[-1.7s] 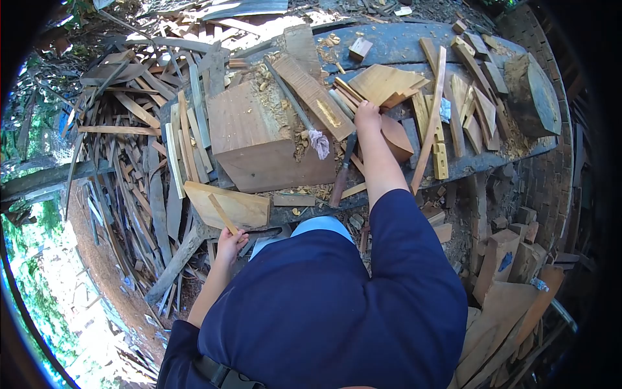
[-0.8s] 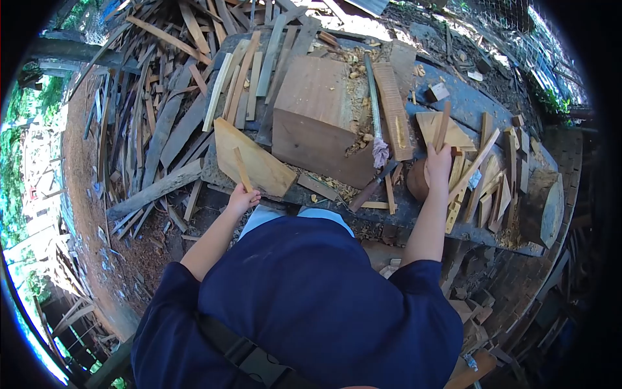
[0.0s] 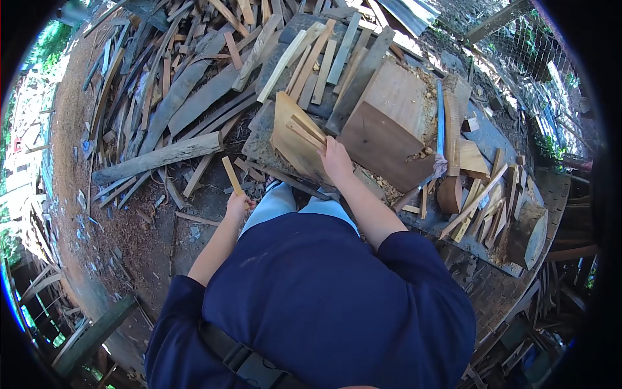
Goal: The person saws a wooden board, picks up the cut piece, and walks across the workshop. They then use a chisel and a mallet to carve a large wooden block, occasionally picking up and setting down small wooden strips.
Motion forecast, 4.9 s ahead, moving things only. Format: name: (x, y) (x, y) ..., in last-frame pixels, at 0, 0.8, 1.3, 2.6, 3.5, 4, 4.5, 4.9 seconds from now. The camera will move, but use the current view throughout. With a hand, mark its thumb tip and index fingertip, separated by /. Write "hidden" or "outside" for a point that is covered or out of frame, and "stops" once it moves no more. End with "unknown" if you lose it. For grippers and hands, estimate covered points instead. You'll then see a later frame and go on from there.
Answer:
short yellow wooden strip: (233, 178) (244, 139) (231, 149) (334, 151) (359, 170) (349, 180) (330, 188) (307, 196)
long curved wooden slat: (475, 202) (475, 202) (475, 202) (483, 200) (491, 205) stops
left hand: (246, 193)/(245, 192) (242, 165)/(245, 160) (229, 173)/(230, 169) (338, 171)/(336, 169) (359, 191)/(356, 191) (353, 198)/(350, 199) (337, 208)/(335, 208) (316, 214)/(313, 214)
right hand: (319, 153)/(327, 141) (326, 157)/(332, 147) (324, 163)/(332, 152) (461, 222)/(463, 227) (465, 213)/(474, 211) (455, 200)/(464, 188) (437, 164)/(456, 147) (449, 161)/(469, 140)

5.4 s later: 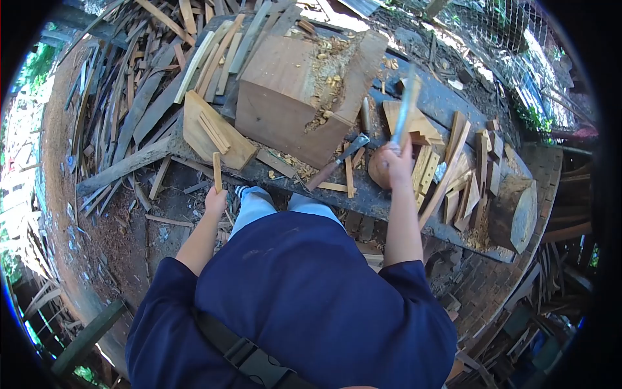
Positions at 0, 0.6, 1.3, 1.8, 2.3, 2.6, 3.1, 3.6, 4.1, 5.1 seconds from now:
short yellow wooden strip: (217, 173) (214, 127) (234, 56) (240, 53) (207, 126) (171, 182) (160, 208) (169, 197) (162, 180) (224, 142)
flat brown wooden plank: (411, 112) (376, 121) (375, 106) hidden hidden hidden hidden hidden hidden (370, 138)
long metal blade with cloth-wrapped end: (402, 115) (352, 156) stops
left hand: (225, 192)/(224, 192) (230, 132)/(226, 130) (241, 61)/(238, 64) (242, 60)/(240, 63) (202, 136)/(196, 132) (167, 193)/(164, 190) (162, 221)/(161, 222) (168, 210)/(167, 211) (161, 194)/(160, 196) (215, 157)/(218, 160)
right hand: (386, 154)/(402, 135) (351, 108)/(371, 96) (347, 94)/(360, 81) (346, 91)/(357, 80) (342, 88)/(359, 78) (325, 100)/(350, 97) (278, 102)/(300, 92) (297, 132)/(319, 123) (279, 162)/(292, 151) (311, 178)/(334, 177)

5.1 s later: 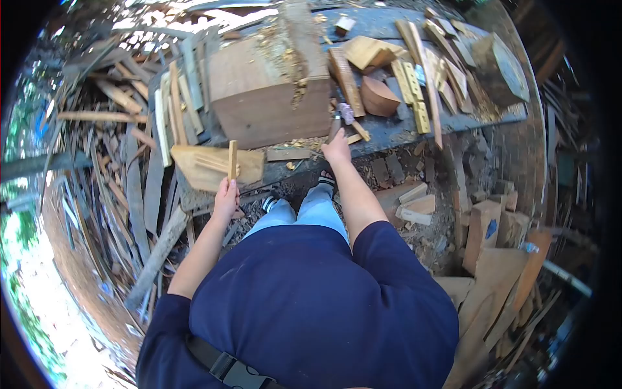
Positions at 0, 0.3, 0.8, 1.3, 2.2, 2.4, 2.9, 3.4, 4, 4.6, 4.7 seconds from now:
short yellow wooden strip: (232, 162) (261, 147) (299, 103) (310, 128) (294, 122) (286, 122) (326, 118) (286, 108) (259, 159) (204, 218) (235, 227)
large knife with wooden handle: (335, 126) (340, 129) (330, 145) (322, 142) (310, 130) (306, 140) (329, 119) (338, 141) (287, 183) (237, 251) (252, 234)
left hand: (232, 180)/(237, 181) (258, 160)/(266, 162) (282, 103)/(305, 107) (294, 111)/(313, 111) (271, 105)/(297, 103) (262, 95)/(287, 96) (309, 117)/(326, 115) (282, 122)/(287, 115) (256, 171)/(260, 161) (207, 220)/(218, 215) (232, 234)/(235, 220)
right hand: (324, 145)/(343, 132) (335, 144)/(337, 147) (344, 185)/(346, 173) (332, 182)/(338, 173) (327, 176)/(335, 168) (326, 182)/(333, 173) (349, 159)/(352, 155) (363, 173)/(362, 165) (305, 220)/(313, 209) (251, 286)/(260, 274) (256, 276)/(264, 267)

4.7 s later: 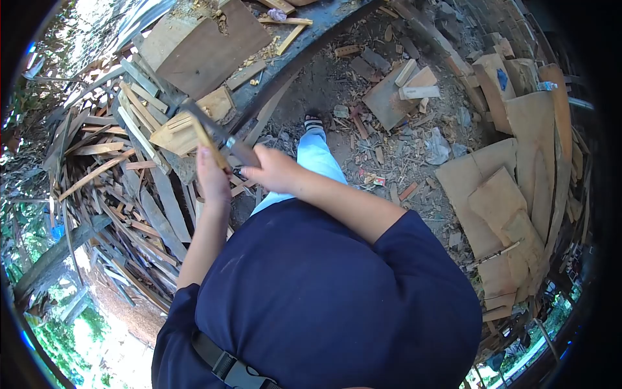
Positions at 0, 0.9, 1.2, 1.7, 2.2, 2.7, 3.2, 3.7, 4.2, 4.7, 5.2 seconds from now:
short yellow wooden strip: (207, 142) (234, 144) (279, 121) (295, 121) (290, 123) (322, 72) (316, 13) outside (183, 11) (163, 13) (170, 12)
large knife with wooden handle: (226, 139) (278, 32) stops
folded reddish-brown sandpaper: (359, 124) (359, 124) (359, 124) (359, 124) (355, 110) (374, 60) outside (228, 12) (159, 26) outside outside
left hand: (204, 148)/(207, 137) (239, 156)/(236, 149) (283, 135)/(276, 128) (296, 132)/(291, 126) (293, 132)/(287, 127) (319, 93)/(317, 81) (314, 25)/(306, 16) (241, 29)/(241, 20) (181, 38)/(181, 29) (164, 36)/(165, 28) (180, 15)/(176, 10)
right hand: (245, 175)/(255, 168) (290, 50)/(295, 38) (350, 87)/(357, 79) (364, 119)/(365, 113) (349, 117)/(352, 112) (374, 70)/(382, 58) (340, 0)/outside (256, 9)/outside (184, 25)/(171, 19) outside outside

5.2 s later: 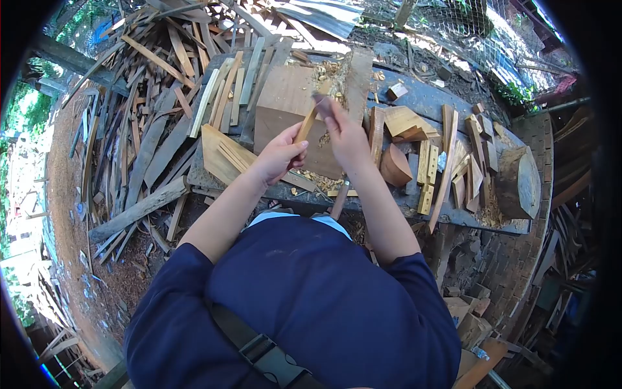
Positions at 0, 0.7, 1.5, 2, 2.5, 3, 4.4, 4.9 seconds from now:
short yellow wooden strip: (308, 124) (319, 107) (310, 118) (303, 131) (302, 127) (305, 131) (309, 119) (286, 116)
folded reddish-brown sandpaper: (323, 105) (291, 125) (296, 126) (315, 96) (331, 101) (324, 106) (297, 126) (263, 126)
left hand: (307, 143)/(313, 124) (302, 153)/(305, 131) (302, 151)/(303, 138) (302, 153)/(305, 131) (293, 149)/(294, 142) (296, 147)/(295, 142) (293, 153)/(296, 143) (264, 149)/(269, 138)
right hand: (330, 119)/(332, 97) (317, 130)/(310, 109) (313, 137)/(312, 115) (326, 114)/(326, 93) (338, 112)/(345, 92) (331, 119)/(329, 104) (306, 137)/(316, 135) (276, 130)/(287, 130)

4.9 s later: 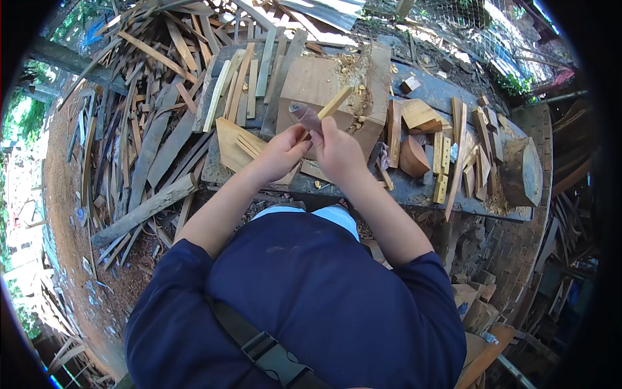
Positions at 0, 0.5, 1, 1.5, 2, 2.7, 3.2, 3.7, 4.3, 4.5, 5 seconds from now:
short yellow wooden strip: (329, 108) (316, 131) (346, 152) (354, 163) (347, 138) (349, 150) (337, 140) (340, 137) (336, 122) (341, 134) (318, 136)
folded reddish-brown sandpaper: (306, 118) (325, 124) (360, 132) (375, 151) (379, 144) (373, 123) (361, 121) (371, 110) (330, 133) (385, 101) (364, 100)
left hand: (309, 142)/(310, 131) (313, 150)/(312, 138) (342, 171)/(340, 164) (350, 172)/(347, 169) (344, 144)/(352, 145) (336, 174)/(340, 167) (330, 164)/(329, 154) (328, 164)/(327, 153) (323, 146)/(320, 135) (324, 155)/(330, 148) (305, 140)/(315, 137)
right hand: (324, 122)/(333, 122) (339, 131)/(345, 131) (366, 146)/(371, 146) (375, 165)/(387, 148) (373, 156)/(375, 153) (376, 133)/(384, 135) (367, 135)/(373, 135) (375, 119)/(381, 122) (338, 149)/(348, 147) (379, 112)/(385, 116) (365, 114)/(373, 117)

